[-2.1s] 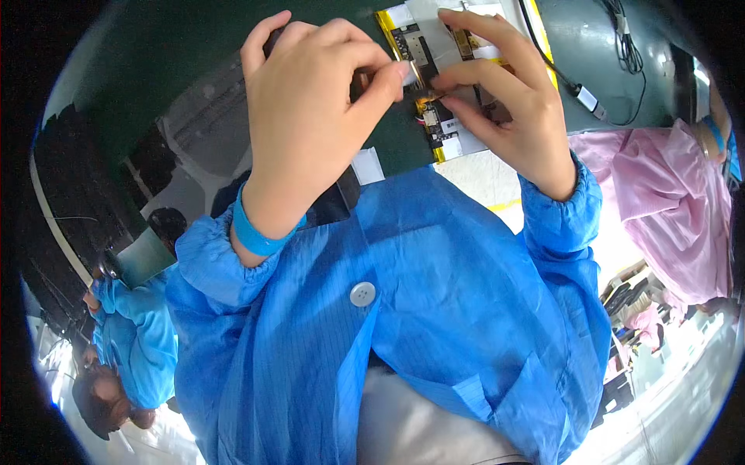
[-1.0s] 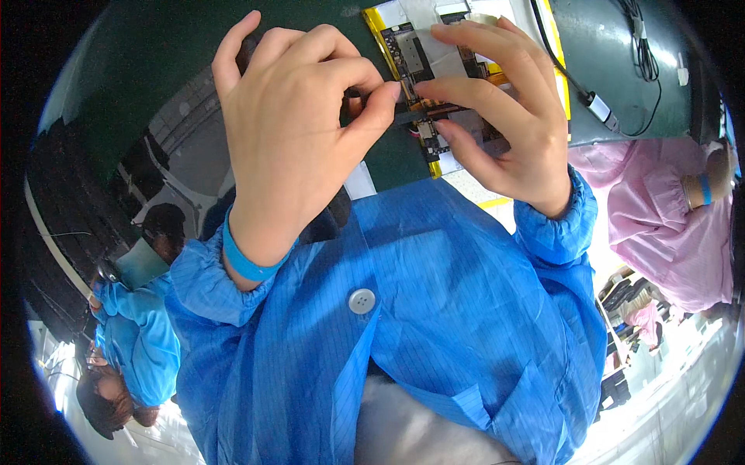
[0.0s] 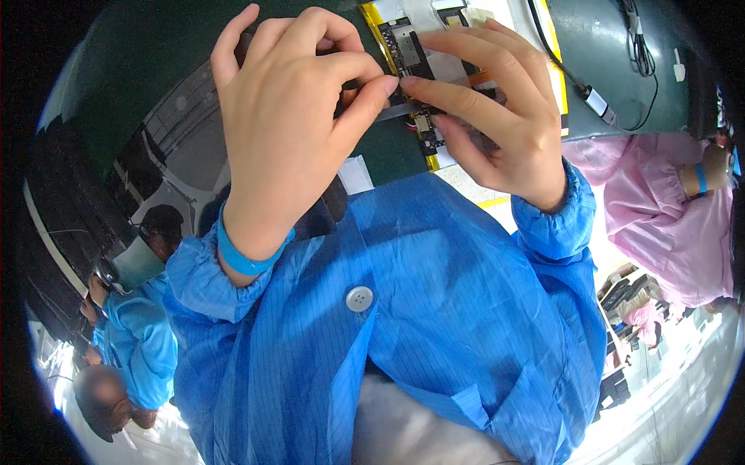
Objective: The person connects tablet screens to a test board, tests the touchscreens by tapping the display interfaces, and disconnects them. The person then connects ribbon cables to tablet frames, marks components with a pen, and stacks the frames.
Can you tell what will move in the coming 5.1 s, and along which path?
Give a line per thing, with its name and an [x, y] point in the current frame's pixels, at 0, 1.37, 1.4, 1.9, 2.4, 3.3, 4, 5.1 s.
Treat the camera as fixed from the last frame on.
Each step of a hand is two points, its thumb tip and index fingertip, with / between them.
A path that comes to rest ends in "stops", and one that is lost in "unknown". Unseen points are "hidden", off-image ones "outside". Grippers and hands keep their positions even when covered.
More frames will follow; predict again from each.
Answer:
black tablet screen: [214, 157] [214, 157] [214, 157] [214, 157] [214, 157] [214, 157] [234, 155] [190, 190]
clear protective film: hidden hidden hidden hidden hidden hidden [226, 159] [190, 190]
narrow black ribbon cable: [398, 112] [449, 116] [441, 112] [411, 97] [418, 94] [418, 95] [336, 125] [336, 125]
left hand: [381, 84]/[358, 82] [407, 127]/[418, 109] [405, 118]/[417, 102] [389, 98]/[390, 92] [391, 95]/[395, 89] [404, 105]/[399, 91] [114, 192]/[108, 159] [150, 243]/[127, 222]
right hand: [447, 117]/[416, 87] [455, 118]/[466, 109] [448, 114]/[459, 104] [477, 112]/[469, 93] [463, 126]/[440, 94] [495, 85]/[467, 43] [519, 41]/[483, 5] [511, 29]/outside

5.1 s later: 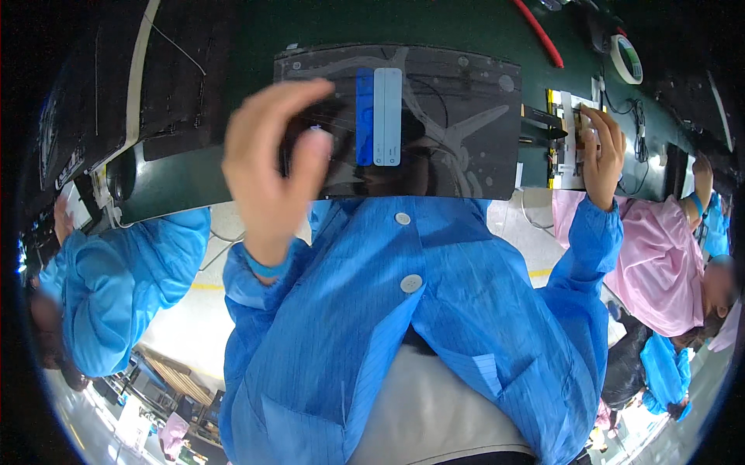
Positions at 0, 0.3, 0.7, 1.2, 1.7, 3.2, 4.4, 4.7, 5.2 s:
black tablet screen: [402, 120] [402, 120] [397, 126] [395, 119] [398, 129] [399, 142] [401, 139] [401, 139] [408, 125]
clear protective film: [402, 120] [402, 120] [397, 127] [393, 119] [398, 127] [388, 199] [427, 170] [446, 183] [514, 157]
left hand: [323, 132]/[319, 92] [474, 209]/[490, 172] [287, 152]/[276, 106] [281, 153]/[260, 106] [284, 61]/[287, 53] [239, 99]/[261, 87] [284, 199]/[291, 196] [353, 259]/[370, 251] [299, 118]/[293, 75]
right hand: [589, 130]/[588, 109] [604, 139]/[607, 119] [608, 169]/[613, 146] [530, 190]/[543, 175] [517, 179]/[530, 154] [418, 283]/[415, 259] [482, 220]/[505, 191] [458, 209]/[474, 218] [555, 136]/[552, 147]

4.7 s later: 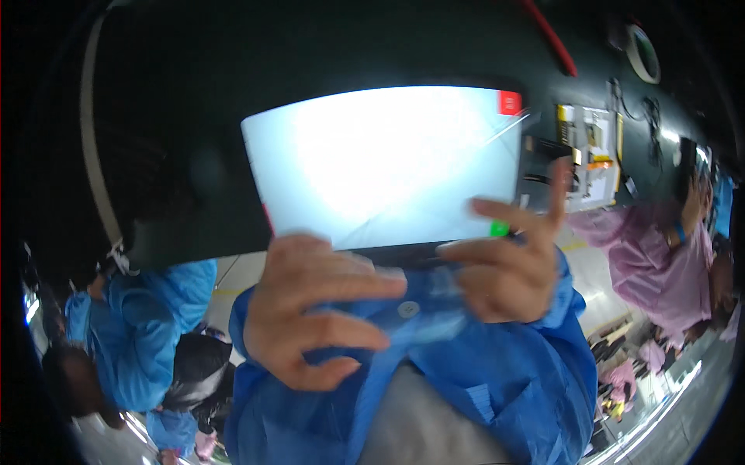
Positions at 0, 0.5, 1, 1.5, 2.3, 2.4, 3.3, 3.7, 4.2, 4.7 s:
black tablet screen: [384, 166] [391, 153] [381, 175] [377, 198] [377, 198] [377, 198] [387, 156] [399, 155] [407, 169] [407, 169]
clear protective film: [436, 250] [519, 175] [517, 180] [416, 210] [400, 226] hidden hidden hidden hidden hidden
left hand: [343, 340]/[359, 329] [265, 165]/[248, 114] [236, 173]/[227, 118] [231, 175]/[241, 98] [405, 293]/[358, 186] [392, 242]/[282, 143] [384, 178]/[396, 145] [438, 107]/[429, 51] [462, 144]/[470, 39] [441, 72]/[428, 4]
right hand: [453, 266]/[471, 272] [570, 156]/[564, 165] [580, 154]/[567, 149] [526, 153]/[530, 159] [460, 162]/[453, 150] [388, 149]/[348, 140] [523, 199]/[525, 158] [512, 189]/[518, 141] [628, 143]/[631, 128] [631, 83]/[637, 66]

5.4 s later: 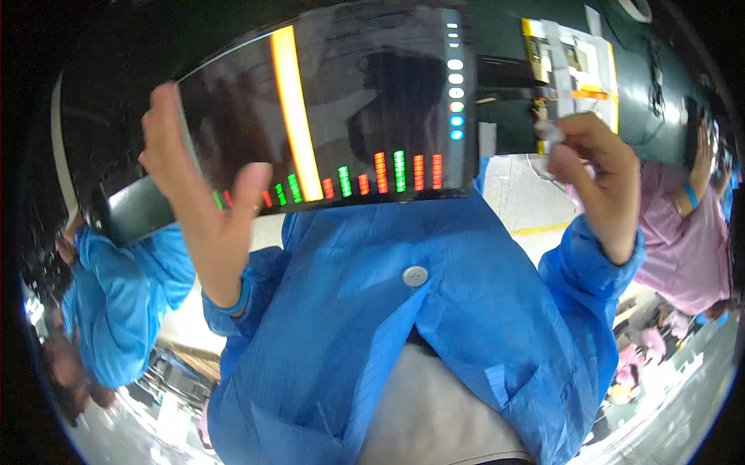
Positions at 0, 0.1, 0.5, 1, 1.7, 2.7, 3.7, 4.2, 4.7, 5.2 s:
black tablet screen: [332, 110] [335, 110] [330, 116] [313, 121] [319, 125] [317, 122] [319, 118] [316, 123] [318, 122] [334, 134]
black cable with silver USB adapter: [552, 135] [511, 118] [484, 113] [473, 121] [474, 115] [474, 115] [484, 118] [482, 126] [479, 135] [501, 146]
narrow black ribbon cable: hidden [515, 96] [517, 91] [505, 98] [492, 92] [492, 92] hidden hidden [501, 94] hidden
left hand: [266, 156]/[173, 92] [197, 143]/[143, 110] [162, 146]/[163, 107] [183, 140]/[170, 91] [196, 178]/[179, 115] [152, 173]/[140, 128] [464, 79]/outside [421, 104]/[419, 27] [421, 112]/[423, 29] [473, 97]/[467, 8]
right hand: [553, 155]/[549, 140] [518, 136]/[530, 125] [494, 127]/[499, 113] [491, 143]/[496, 130] [542, 110]/[551, 97] unknown

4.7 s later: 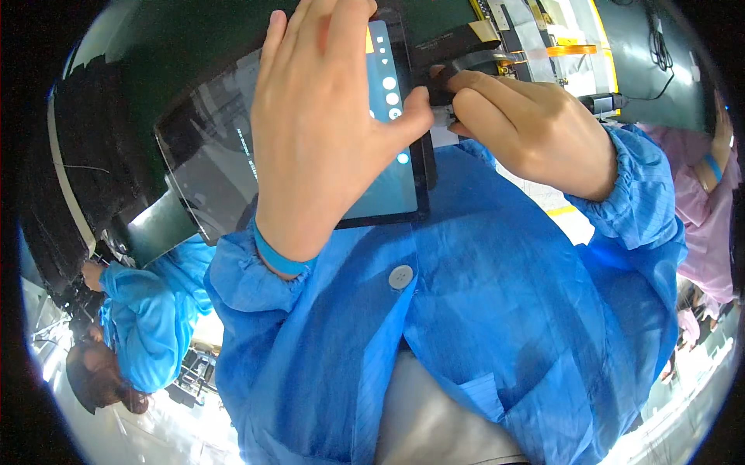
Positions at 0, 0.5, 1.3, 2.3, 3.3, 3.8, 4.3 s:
black tablet screen: [289, 130] [301, 141] [307, 139] [311, 133] [311, 127] [311, 127] [302, 136]
black cable with silver USB adapter: [451, 116] [479, 126] [457, 130] [470, 119] [458, 124] [458, 124] [463, 118]
narrow black ribbon cable: [471, 62] hidden hidden hidden hidden [489, 74] [489, 74]
left hand: [388, 101]/[361, 9] [432, 72]/outside [182, 174]/[163, 143] [194, 181]/[179, 133] [182, 239]/[166, 204] [413, 250]/[416, 214] [426, 94]/outside
right hand: [462, 130]/[475, 107] [508, 130]/[516, 113] [490, 138]/[493, 123] [489, 132]/[502, 116] unknown

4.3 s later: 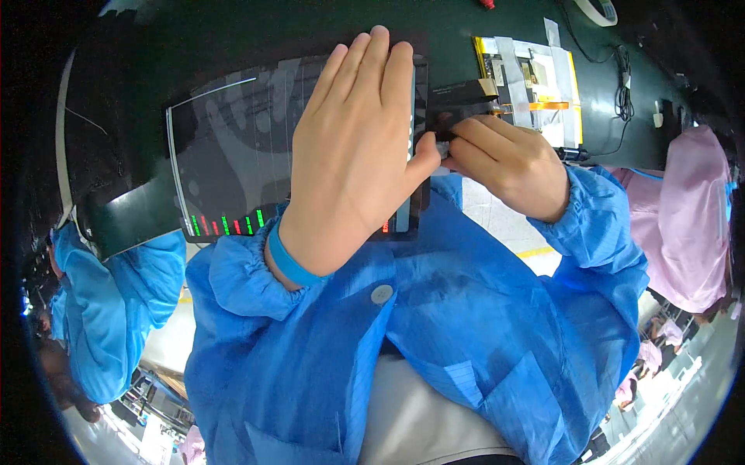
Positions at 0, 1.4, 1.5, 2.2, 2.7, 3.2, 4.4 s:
black tablet screen: [293, 151] [304, 150] [304, 150] [304, 150] [301, 153] [299, 156] [316, 154]
black cable with silver USB adapter: [443, 149] hidden hidden [612, 126] stops
white USB charging cable: hidden [472, 244] [474, 238] [504, 166] [502, 173] [443, 154] [466, 157]
left hand: [415, 126]/[412, 43] [267, 240]/[284, 207] [229, 249]/[240, 201] [142, 171]/[136, 119] [150, 160]/[142, 117] [149, 155]/[148, 114] [162, 149]/[156, 107]
right hand: [459, 166]/[460, 151] [442, 218]/[430, 198] [485, 191]/[459, 150] [481, 164]/[485, 149] [494, 174]/[495, 150] [467, 171]/[466, 146] [482, 173]/[484, 140]

